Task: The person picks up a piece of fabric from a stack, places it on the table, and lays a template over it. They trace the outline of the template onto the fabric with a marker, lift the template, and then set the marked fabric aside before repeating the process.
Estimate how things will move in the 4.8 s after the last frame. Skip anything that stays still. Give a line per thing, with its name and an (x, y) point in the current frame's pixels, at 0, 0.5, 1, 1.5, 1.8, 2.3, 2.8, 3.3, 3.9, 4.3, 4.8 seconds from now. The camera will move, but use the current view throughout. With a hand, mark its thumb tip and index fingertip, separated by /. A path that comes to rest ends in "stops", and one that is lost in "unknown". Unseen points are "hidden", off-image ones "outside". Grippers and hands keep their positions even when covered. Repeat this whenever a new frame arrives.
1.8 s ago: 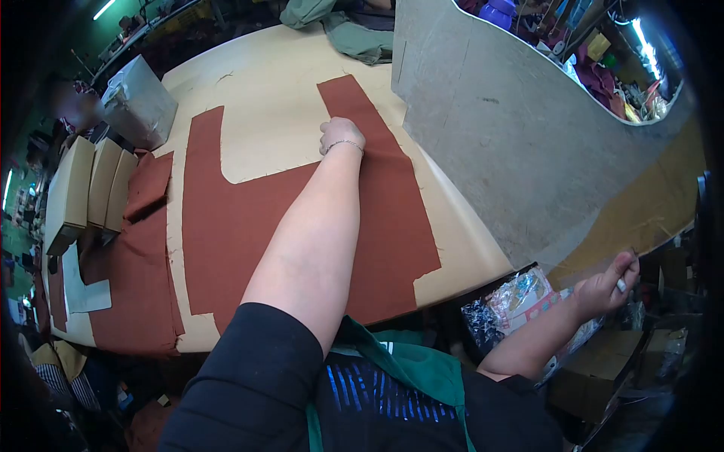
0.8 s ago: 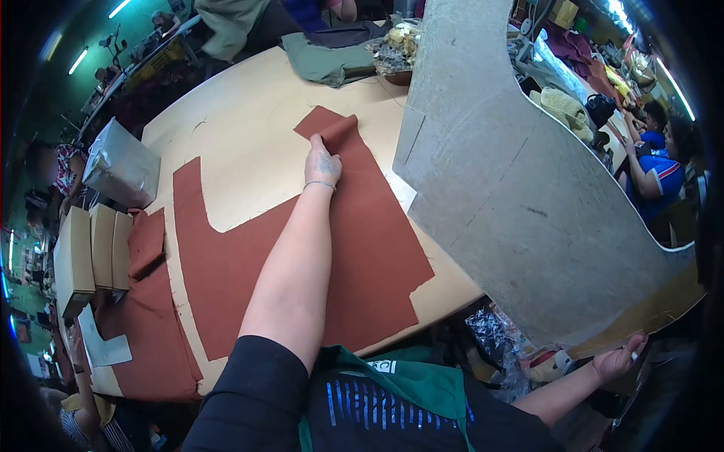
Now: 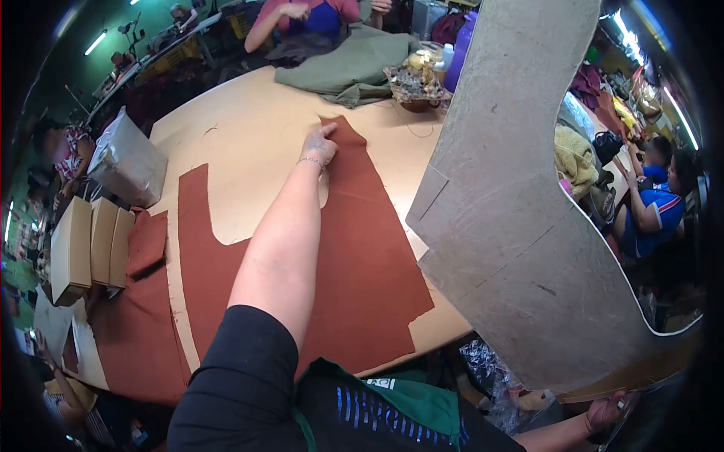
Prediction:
rust-red U-shaped fabric piece: (322, 271) (303, 277) (299, 275) (281, 210) stops
grey U-shaped template with yellow tape: (532, 254) (545, 256) (582, 249) (561, 235) (590, 242) (583, 221) (305, 326) (295, 304) (294, 290) (290, 285) (284, 293)
small white marker: (621, 405) (631, 397) (625, 418) hidden hidden hidden hidden (401, 232) (402, 218) (396, 214) (405, 221)
left hand: (337, 149)/(330, 119) (359, 357)/(349, 314) (355, 357)/(345, 317) (328, 296)/(310, 261) (379, 224)/(361, 197) (357, 226)/(342, 197) (167, 317)/(162, 285) (194, 306)/(184, 299) (198, 300)/(190, 292) (198, 301)/(186, 295) (192, 308)/(182, 310)
right hand: (625, 395)/(636, 381) (634, 388)/(643, 369) (636, 409)/(644, 389) (646, 393)/(650, 374) (645, 412)/(652, 393) (645, 392)/(648, 372) (466, 282)/(459, 276) (401, 235)/(408, 231) (399, 219)/(407, 216) (393, 214)/(399, 208) (397, 221)/(404, 222)

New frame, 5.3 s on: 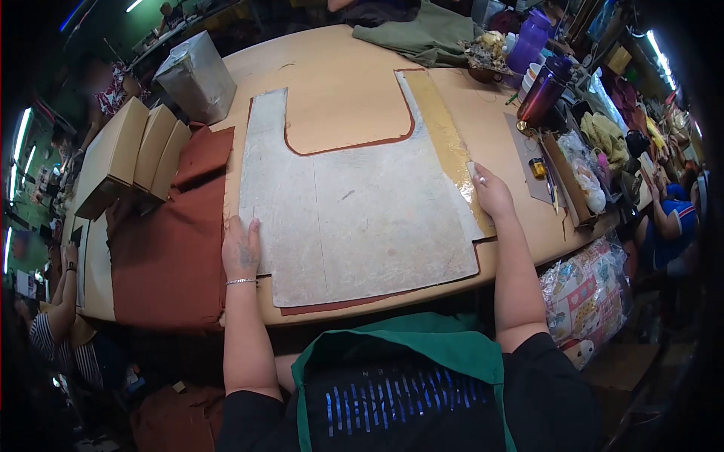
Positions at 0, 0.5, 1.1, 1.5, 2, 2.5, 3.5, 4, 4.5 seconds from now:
small white marker: (482, 181) (476, 177) (475, 172) (474, 169) (474, 175) (474, 180) (506, 230) (507, 232) (505, 238)
left hand: (255, 221)/(240, 221) (260, 231)/(239, 228) (254, 224)/(237, 222) (258, 227)/(237, 218) (260, 237)/(240, 223) (266, 238)/(236, 219) (246, 277)/(240, 265) (246, 285)/(240, 267) (249, 280)/(249, 271)
right hand: (476, 176)/(476, 165) (473, 171)/(473, 161) (474, 169)/(478, 167) (472, 167)/(481, 169) (472, 171)/(477, 168) (472, 175)/(474, 163) (490, 234)/(495, 213) (494, 237)/(494, 213) (492, 238)/(492, 221)

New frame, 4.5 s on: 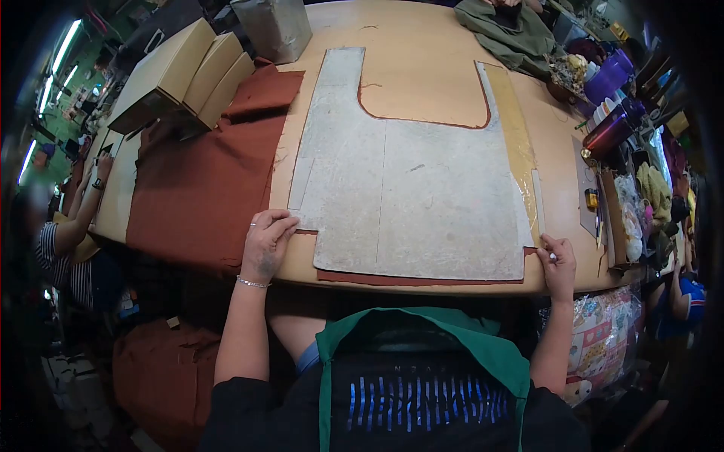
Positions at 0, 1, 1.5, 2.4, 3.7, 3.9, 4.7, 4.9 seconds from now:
grey U-shaped template with yellow tape: (419, 190) (409, 186) (408, 177) (408, 177) (408, 177) (408, 177) (427, 186) (425, 186)
small white marker: (552, 257) (560, 239) (335, 210) (304, 212) (433, 239) (506, 222) (553, 227) (553, 226)
left hand: (291, 230)/(294, 220) (288, 196)/(280, 174) (298, 205)/(282, 171) (290, 211)/(283, 175) (330, 280)/(308, 257) (328, 267)/(310, 254) (327, 265)/(316, 252) (328, 266)/(318, 254)
right hand: (540, 253)/(545, 236) (544, 233)/(541, 227) (321, 209)/(328, 221) (297, 218)/(304, 213) (434, 232)/(426, 235) (493, 218)/(482, 215) (535, 228)/(545, 217) (538, 229)/(548, 217)

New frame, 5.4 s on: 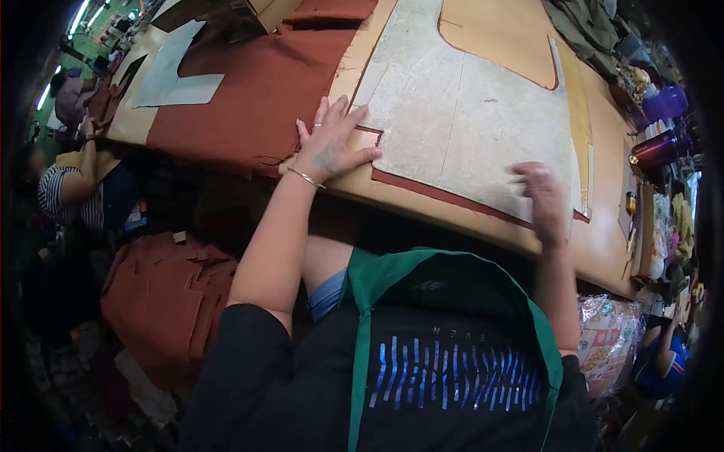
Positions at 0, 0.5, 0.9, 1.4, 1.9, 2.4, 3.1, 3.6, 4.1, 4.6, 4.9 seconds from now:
small white marker: (532, 190) (404, 164) (387, 167) (546, 222) (593, 227) (589, 226) (604, 218) (608, 239) (611, 237) (616, 170) (595, 122)
right hand: (530, 174)/(515, 172) (396, 168)/(391, 161) (380, 173)/(382, 167) (540, 224)/(540, 223) (594, 227)/(589, 224) (587, 225)/(586, 228) (601, 217)/(599, 219) (613, 235)/(606, 236) (618, 234)/(609, 235) (611, 163)/(606, 164) (589, 116)/(594, 120)

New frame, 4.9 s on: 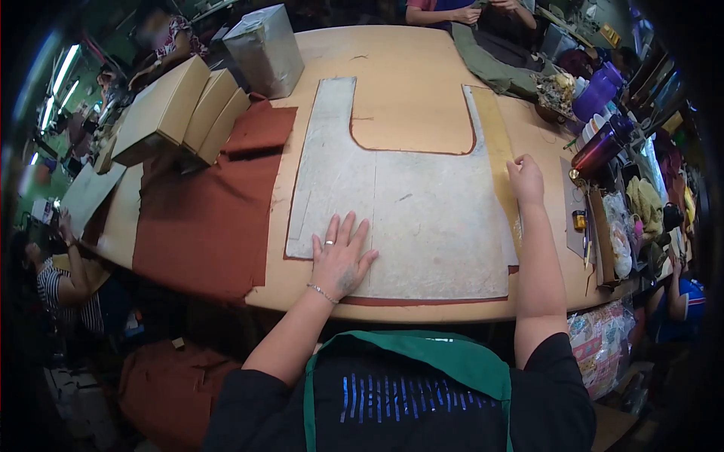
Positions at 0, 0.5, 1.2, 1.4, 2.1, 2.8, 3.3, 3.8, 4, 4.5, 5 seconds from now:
small white marker: (518, 166) hidden hidden hidden hidden hidden (508, 153) (368, 111) (362, 105) (364, 138) (449, 143)
left hand: (374, 255)/(364, 223) (318, 131)/(300, 125) (324, 107)/(308, 110) (323, 103)/(308, 109) (319, 114)/(310, 105) (346, 112)/(342, 104) (338, 140)/(335, 124) (342, 115)/(340, 102) stops
right hand: (510, 164)/(518, 163) (508, 163)/(516, 163) (507, 162)/(516, 161) (508, 162)/(517, 161) (507, 162)/(516, 161) (507, 162)/(515, 162) (503, 149)/(504, 149) (366, 109)/(367, 111) (356, 105)/(358, 106) (360, 138)/(362, 139) (446, 141)/(447, 148)

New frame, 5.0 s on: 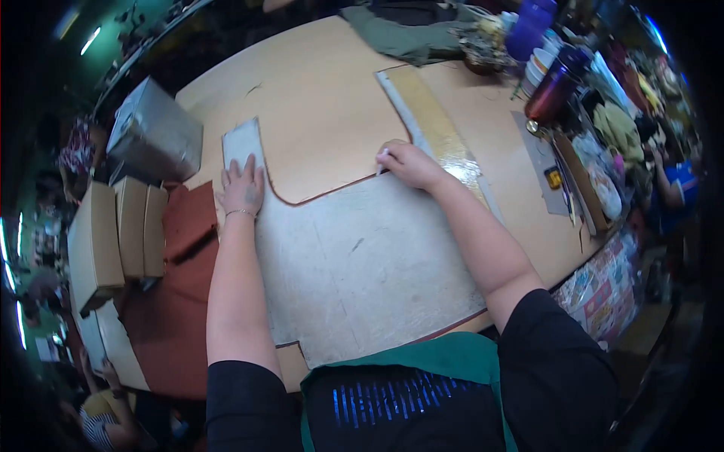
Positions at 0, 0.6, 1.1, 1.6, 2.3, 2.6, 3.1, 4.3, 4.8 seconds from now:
small white marker: (382, 159) (379, 152) (413, 135) (375, 66) (411, 54) (434, 70) (451, 108) (232, 247) (219, 145)
left hand: (259, 171)/(250, 158) (413, 231)/(407, 199) (412, 231)/(406, 200) (408, 224)/(406, 197) unknown
right hand: (378, 159)/(382, 164) (372, 153)/(373, 158) (406, 135)/(410, 135) (369, 65)/(376, 67) (402, 54)/(410, 56) (439, 63)/(437, 68) (447, 101)/(443, 108) (226, 254)/(239, 247) (213, 150)/(224, 145)

